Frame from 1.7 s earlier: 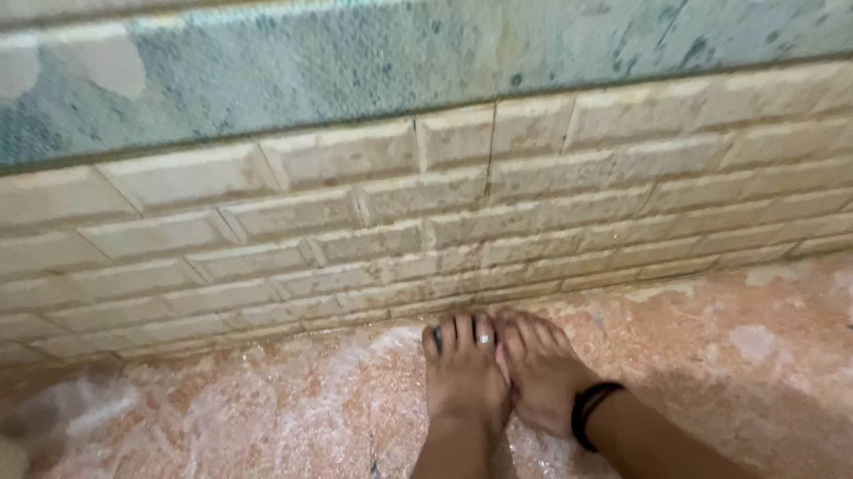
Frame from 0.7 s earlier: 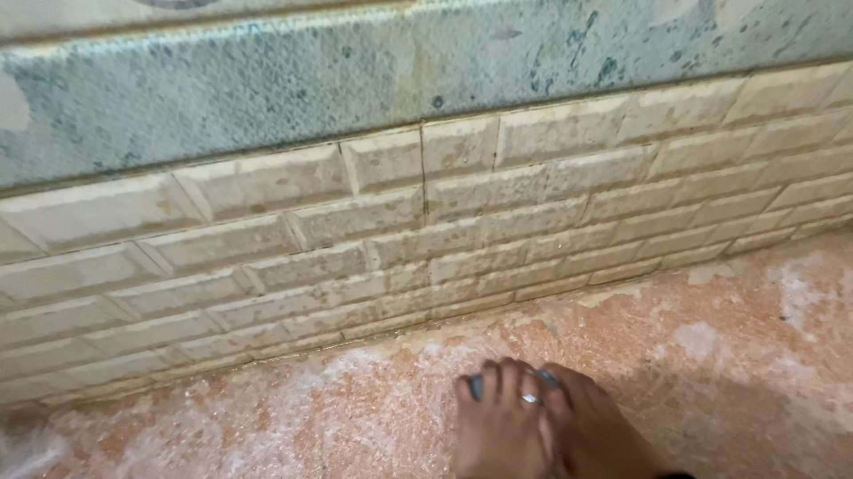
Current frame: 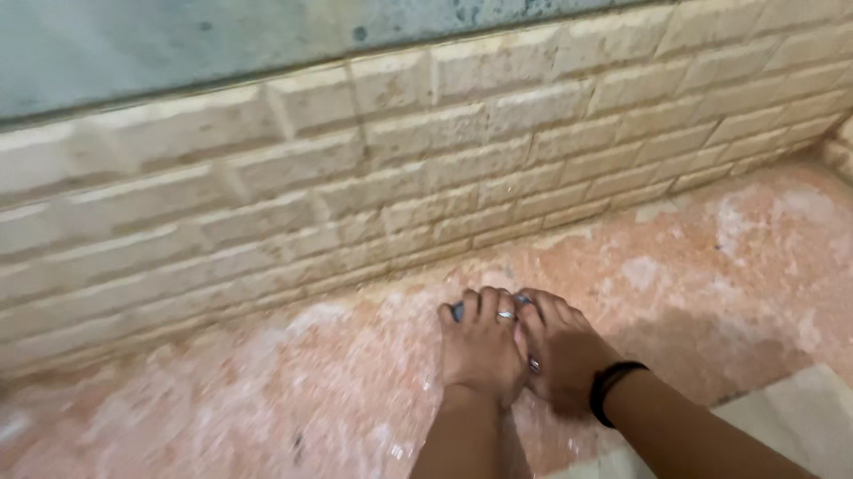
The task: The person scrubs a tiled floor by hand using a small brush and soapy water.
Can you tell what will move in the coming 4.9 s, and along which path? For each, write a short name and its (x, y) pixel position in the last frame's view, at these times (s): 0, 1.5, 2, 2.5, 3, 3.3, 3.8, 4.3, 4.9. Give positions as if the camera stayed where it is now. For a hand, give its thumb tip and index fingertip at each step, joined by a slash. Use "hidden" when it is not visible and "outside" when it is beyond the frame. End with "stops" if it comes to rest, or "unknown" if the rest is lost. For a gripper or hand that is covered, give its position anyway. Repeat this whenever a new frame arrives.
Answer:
small blue scrub brush: (490, 314) (298, 452) (441, 449) (474, 421) (562, 381) (566, 332) (589, 353) (627, 276) (574, 266)
left hand: (520, 331)/(504, 298) (311, 463)/(295, 408) (455, 461)/(433, 403) (488, 421)/(464, 364) (576, 396)/(550, 342) (582, 345)/(566, 304) (604, 373)/(581, 318) (643, 291)/(631, 259) (585, 271)/(585, 233)
right hand: (521, 344)/(519, 304) outside/(312, 420) outside/(448, 420) (492, 460)/(486, 391) (584, 429)/(574, 364) (584, 376)/(583, 315) (602, 414)/(603, 345) (637, 329)/(644, 270) (582, 302)/(590, 253)

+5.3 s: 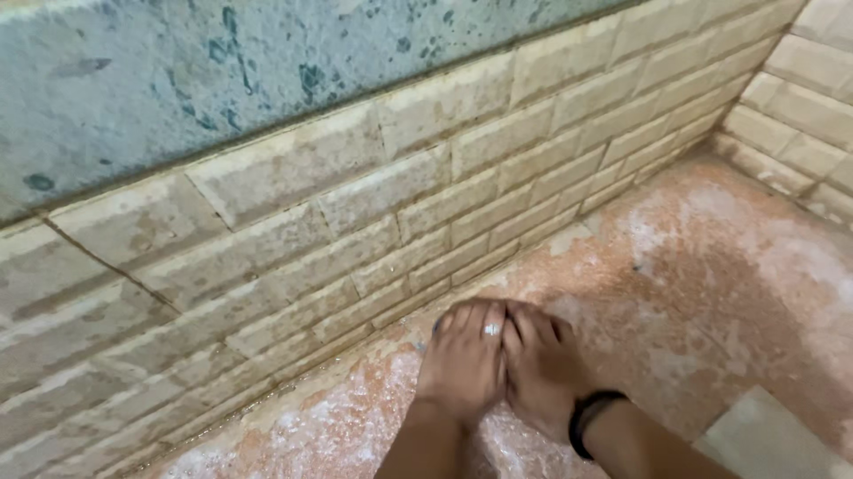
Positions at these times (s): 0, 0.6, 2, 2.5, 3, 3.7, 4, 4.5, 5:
small blue scrub brush: (485, 330) (515, 277) (605, 273) (602, 262) (658, 299) (615, 383) (639, 298) (643, 329) (660, 268)
left hand: (499, 346)/(496, 305) (539, 280)/(529, 249) (625, 289)/(603, 251) (615, 274)/(602, 233) (673, 317)/(664, 275) (626, 404)/(628, 352) (657, 312)/(651, 276) (664, 347)/(661, 303) (675, 277)/(669, 243)
right hand: (510, 374)/(505, 315) (538, 306)/(538, 264) (623, 309)/(620, 263) (614, 301)/(617, 255) (671, 344)/(678, 288) (631, 410)/(642, 366) (657, 325)/(666, 283) (660, 360)/(676, 311) (674, 283)/(685, 247)

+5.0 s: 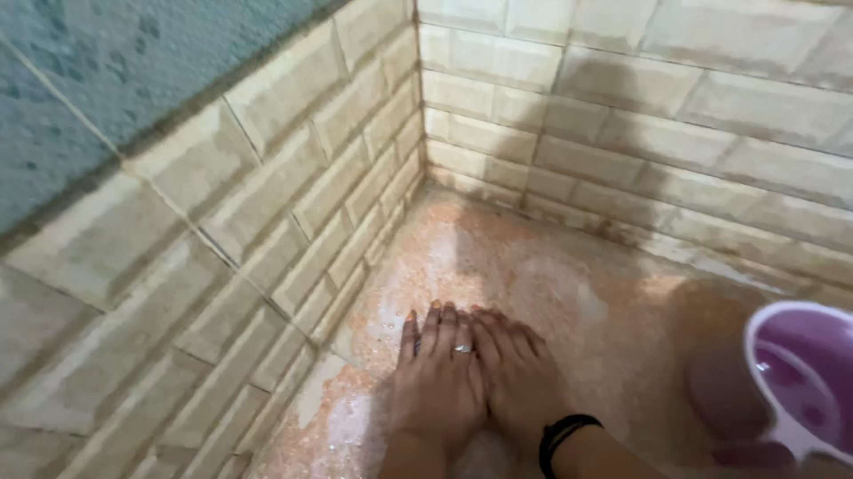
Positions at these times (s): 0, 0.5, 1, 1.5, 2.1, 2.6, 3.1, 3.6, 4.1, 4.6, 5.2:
small blue scrub brush: (460, 350) (432, 338) (372, 322) (383, 376) (402, 319) (406, 352) (434, 282) (510, 257) (542, 361) (544, 284) (590, 279)
left hand: (475, 360)/(459, 313) (446, 348)/(435, 313) (385, 338)/(374, 291) (407, 343)/(395, 296) (419, 317)/(410, 288) (420, 355)/(411, 317) (452, 299)/(447, 266) (528, 280)/(520, 241) (568, 368)/(560, 330) (568, 307)/(555, 273) (617, 302)/(610, 265)
right hand: (478, 362)/(473, 315) (454, 356)/(454, 306) (385, 341)/(384, 287) (409, 369)/(408, 324) (429, 357)/(429, 294) (433, 362)/(431, 328) (468, 321)/(465, 275) (532, 306)/(533, 261) (568, 377)/(572, 337) (569, 324)/(570, 277) (620, 324)/(615, 282)

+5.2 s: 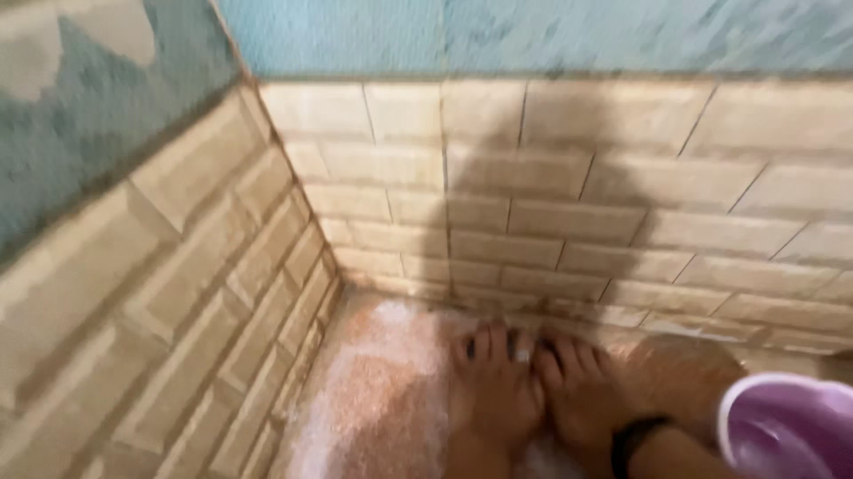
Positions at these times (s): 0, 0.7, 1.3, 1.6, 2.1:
small blue scrub brush: (512, 353) outside (378, 463) outside (374, 393)
left hand: (537, 375)/(525, 337) outside/(438, 478) (396, 476)/(383, 416) outside (388, 401)/(374, 361)
right hand: (549, 393)/(538, 349) outside outside/(392, 427) outside (405, 432)/(394, 368)

